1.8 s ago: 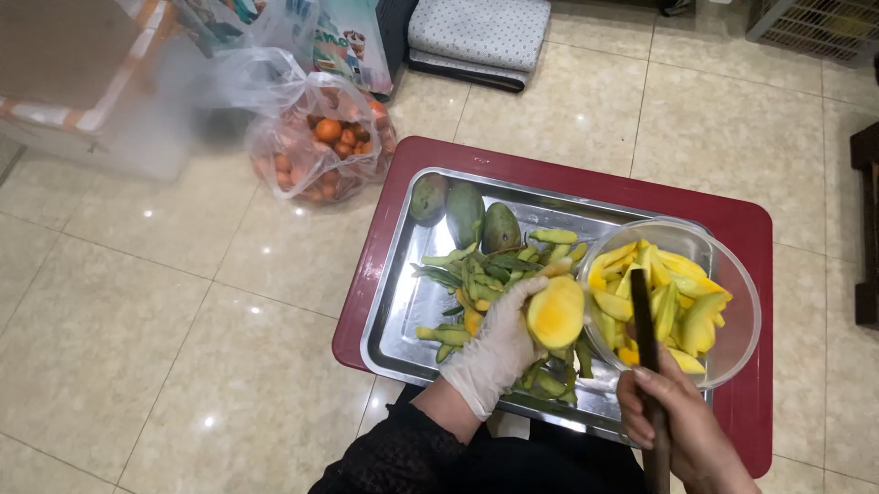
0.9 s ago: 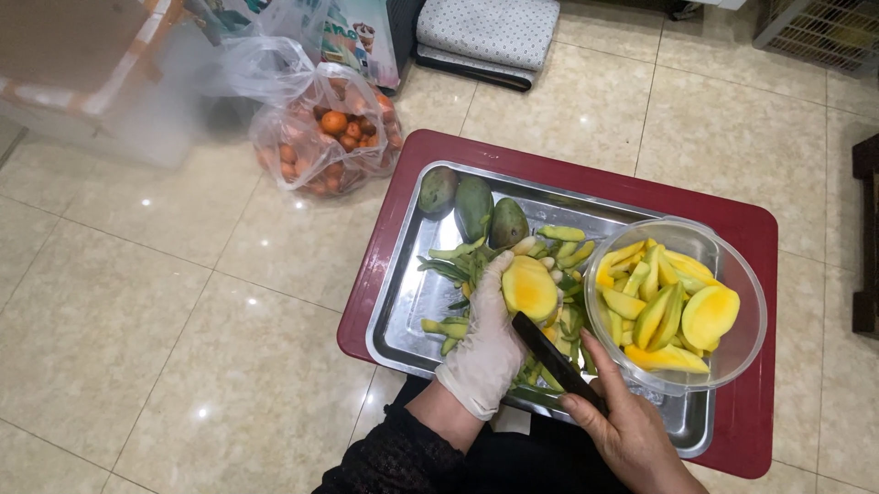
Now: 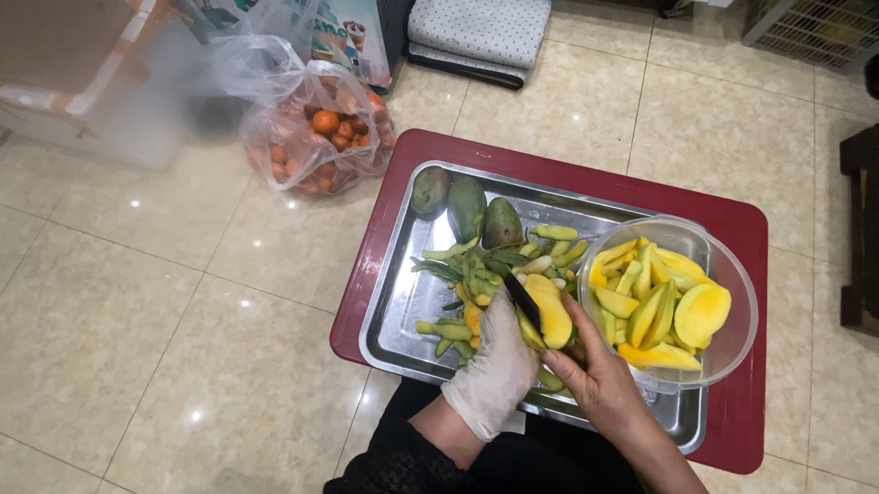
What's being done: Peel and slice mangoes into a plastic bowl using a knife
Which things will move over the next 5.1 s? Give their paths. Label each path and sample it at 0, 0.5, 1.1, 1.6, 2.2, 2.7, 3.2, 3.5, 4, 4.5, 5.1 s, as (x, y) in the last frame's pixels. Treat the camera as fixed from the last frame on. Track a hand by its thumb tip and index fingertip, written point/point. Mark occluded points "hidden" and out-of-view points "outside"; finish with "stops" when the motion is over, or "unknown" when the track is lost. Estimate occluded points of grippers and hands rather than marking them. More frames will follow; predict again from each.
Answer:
dark-bladed knife with wooden handle: (556, 343) (569, 362) (566, 356) (573, 351) (577, 343) (583, 344) (590, 343) (602, 340) (635, 362) (664, 381) (655, 396)
peeled mango with pit: (541, 313) (539, 317) (529, 319) (536, 320) (541, 326) (547, 333) (551, 344) (566, 346) (574, 350) (559, 324) (557, 309)
left hand: (520, 273)/(543, 263) (521, 281)/(554, 278) (523, 277)/(553, 278) (488, 312)/(514, 313) (531, 284)/(566, 290) (539, 313)/(569, 305) (546, 337)/(573, 323) (564, 336)/(591, 318) (570, 348)/(595, 299) (544, 277)/(592, 278) (555, 278)/(579, 254)
right hand: (547, 354)/(565, 295) (550, 373)/(567, 302) (551, 369)/(558, 306) (557, 362)/(563, 300) (565, 357)/(568, 294) (573, 364)/(574, 304) (581, 360)/(575, 314) (598, 352)/(592, 311) (645, 331)/(611, 322) (689, 352)/(631, 322) (664, 386)/(622, 341)

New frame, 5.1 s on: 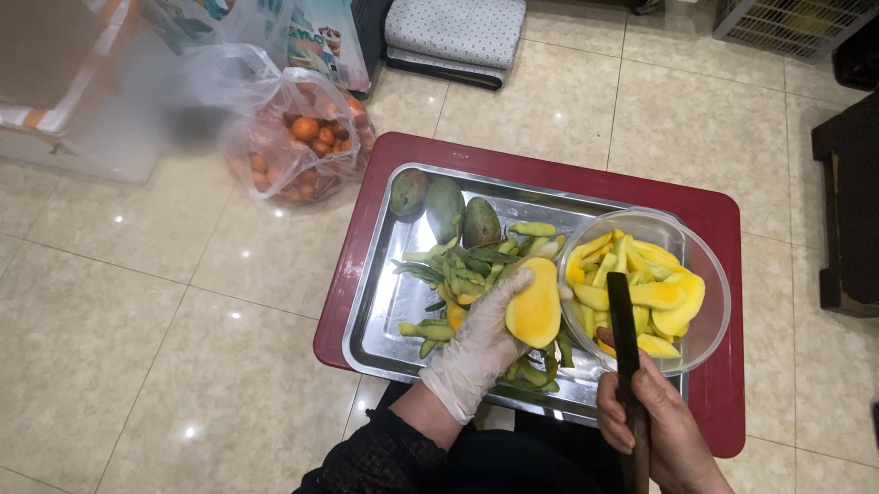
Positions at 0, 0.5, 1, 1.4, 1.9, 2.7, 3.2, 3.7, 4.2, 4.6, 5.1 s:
dark-bladed knife with wooden handle: (630, 384) (569, 373) (562, 389) (565, 389) (566, 390) (551, 363) (555, 372) (553, 372) (578, 373) (582, 377) (578, 361)
peeled mango with pit: (533, 303) (540, 299) (525, 308) (524, 308) (526, 309) (534, 323) (541, 329) (541, 330) (556, 324) (558, 331) (567, 354)
left hand: (529, 273)/(553, 249) (531, 282)/(532, 270) (534, 263)/(544, 264) (526, 261)/(541, 266) (531, 264)/(548, 267) (521, 266)/(538, 265) (521, 273)/(544, 279) (526, 271)/(551, 273) (514, 259)/(570, 265) (575, 372)/(573, 275) (573, 363)/(589, 290)
right hand: (638, 373)/(598, 332) (564, 393)/(579, 320) (550, 405)/(560, 328) (552, 402)/(561, 330) (554, 404)/(560, 330) (538, 370)/(550, 303) (551, 382)/(560, 313) (547, 382)/(558, 313) (567, 369)/(576, 306) (562, 401)/(577, 314) (563, 390)/(577, 303)

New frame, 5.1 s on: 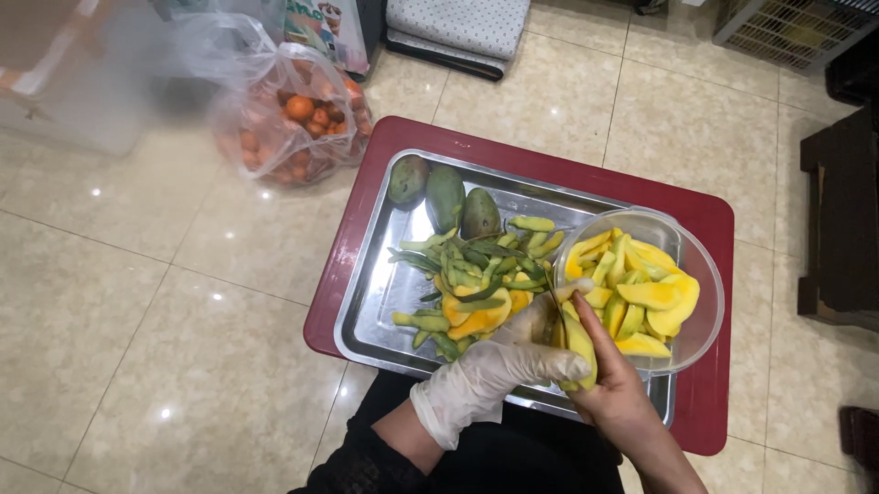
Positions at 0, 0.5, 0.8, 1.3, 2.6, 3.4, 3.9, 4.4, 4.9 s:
dark-bladed knife with wooden handle: (574, 357) (576, 346) (582, 344) (596, 343) (623, 343) (568, 405) (567, 402) (561, 373) (582, 374)
peeled mango with pit: (569, 350) (557, 348) (558, 343) (576, 350) (560, 329) (523, 291) (524, 294) (536, 316) (561, 330)
short thick mango slice: hidden hidden hidden (596, 339) (644, 283) (650, 256) stops
left hand: (577, 359)/(592, 286) (567, 323)/(594, 300) (566, 308)/(593, 321) (588, 321)/(605, 323) (550, 319)/(584, 326) (511, 247)/(544, 245) (514, 250)/(546, 250) (528, 273)/(560, 268) (531, 310)/(549, 274)
right hand: (558, 385)/(576, 299) (553, 369)/(571, 303) (574, 365)/(577, 308) (575, 362)/(593, 310) (617, 329)/(603, 311) (565, 415)/(577, 349) (556, 412)/(571, 350) (552, 384)/(566, 324) (562, 389)/(586, 313)

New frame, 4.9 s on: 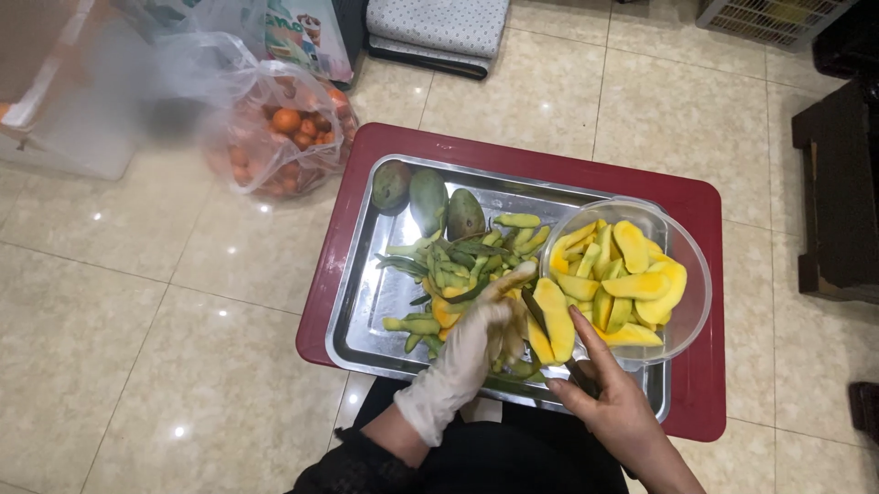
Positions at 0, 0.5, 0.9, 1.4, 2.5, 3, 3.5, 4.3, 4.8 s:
dark-bladed knife with wooden handle: (571, 368) (564, 380) (565, 371) (563, 355) (579, 361) (578, 345) (603, 329) (641, 353) (720, 360)
peeled mango with pit: (547, 325) (533, 343) (540, 353) (537, 359) (550, 373) (549, 364) (557, 342) (537, 305) (513, 316)
thin oval mango slice: hidden hidden hidden hidden (568, 354) (567, 345) (589, 332) (657, 331) (655, 331)
left hand: (513, 307)/(532, 270) (546, 352)/(554, 291) (552, 356)/(560, 319) (544, 362)/(563, 306) (555, 374)/(570, 360) (556, 360)/(548, 351) (559, 346)/(576, 329) (528, 303)/(529, 280) (507, 293)/(496, 241)
right hand: (552, 384)/(573, 306) (558, 403)/(556, 318) (542, 389)/(554, 317) (544, 384)/(563, 325) (578, 392)/(580, 299) (561, 366)/(573, 304) (590, 361)/(589, 299) (629, 333)/(599, 308) (698, 342)/(705, 310)

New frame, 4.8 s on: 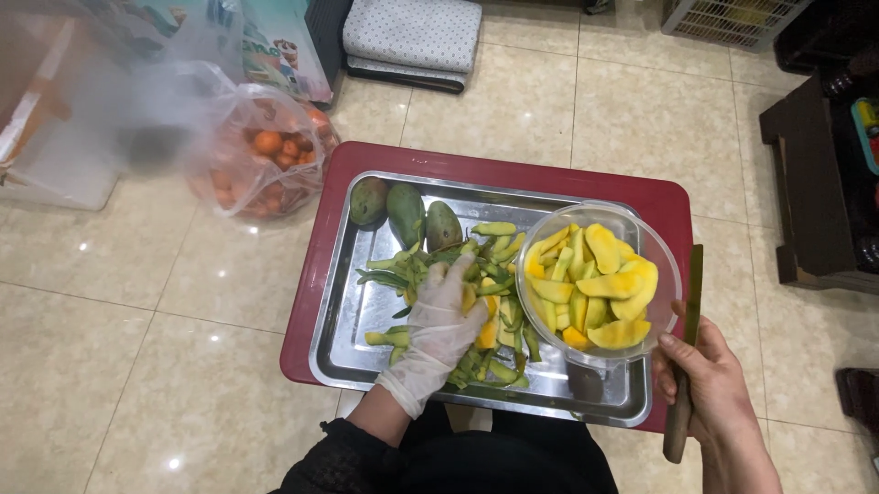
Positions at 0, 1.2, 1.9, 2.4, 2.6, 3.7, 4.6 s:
dark-bladed knife with wooden handle: (685, 354) (708, 397) (641, 368) (576, 371) (573, 366) (580, 358) (581, 339)
peeled mango with pit: (485, 324) hidden (425, 347) stops
broad flat mango slice: (624, 251) hidden (579, 238) (536, 253) (535, 254) (559, 290) (573, 312)
left hand: (480, 301)/(467, 251) (609, 260)/(610, 256) (571, 224)/(570, 218) (524, 244)/(524, 221) (522, 246)/(525, 212) (542, 268)/(560, 250) (561, 291)/(567, 279)
right hand: (663, 338)/(669, 306) (683, 378)/(685, 352) (632, 357)/(653, 298) (567, 375)/(585, 315) (566, 371)/(581, 315) (568, 347)/(590, 289) (565, 342)/(586, 271)

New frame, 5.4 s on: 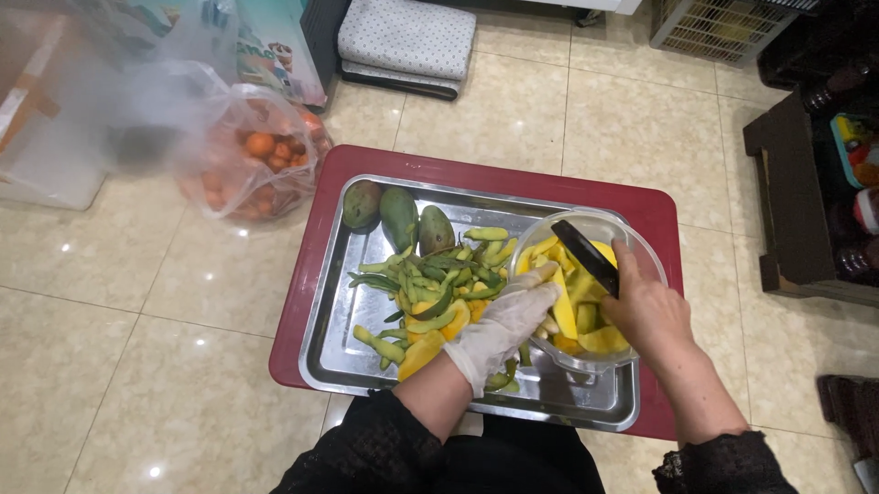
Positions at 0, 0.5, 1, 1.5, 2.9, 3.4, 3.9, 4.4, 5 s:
dark-bladed knife with wooden handle: (625, 291) (706, 300) (732, 347) (736, 358) (592, 281) (558, 340) (556, 344) (557, 334) (577, 335)
large round mango slice: (629, 295) (629, 295) (629, 295) (637, 296) (544, 283) (529, 245) (526, 246) (532, 256) (555, 253)
left hand: (560, 288)/(555, 269) (583, 297)/(594, 278) (590, 279)/(590, 271) (633, 299)/(638, 275) (552, 288)/(551, 252) (516, 237)/(514, 216) (511, 240)/(508, 205) (516, 244)/(518, 221) (531, 238)/(542, 219)
right hand: (607, 302)/(616, 244) (682, 294)/(710, 246) (703, 337)/(738, 290) (707, 348)/(744, 302) (574, 262)/(600, 235) (553, 337)/(563, 293) (548, 343)/(556, 300) (552, 330)/(558, 287) (569, 330)/(572, 287)

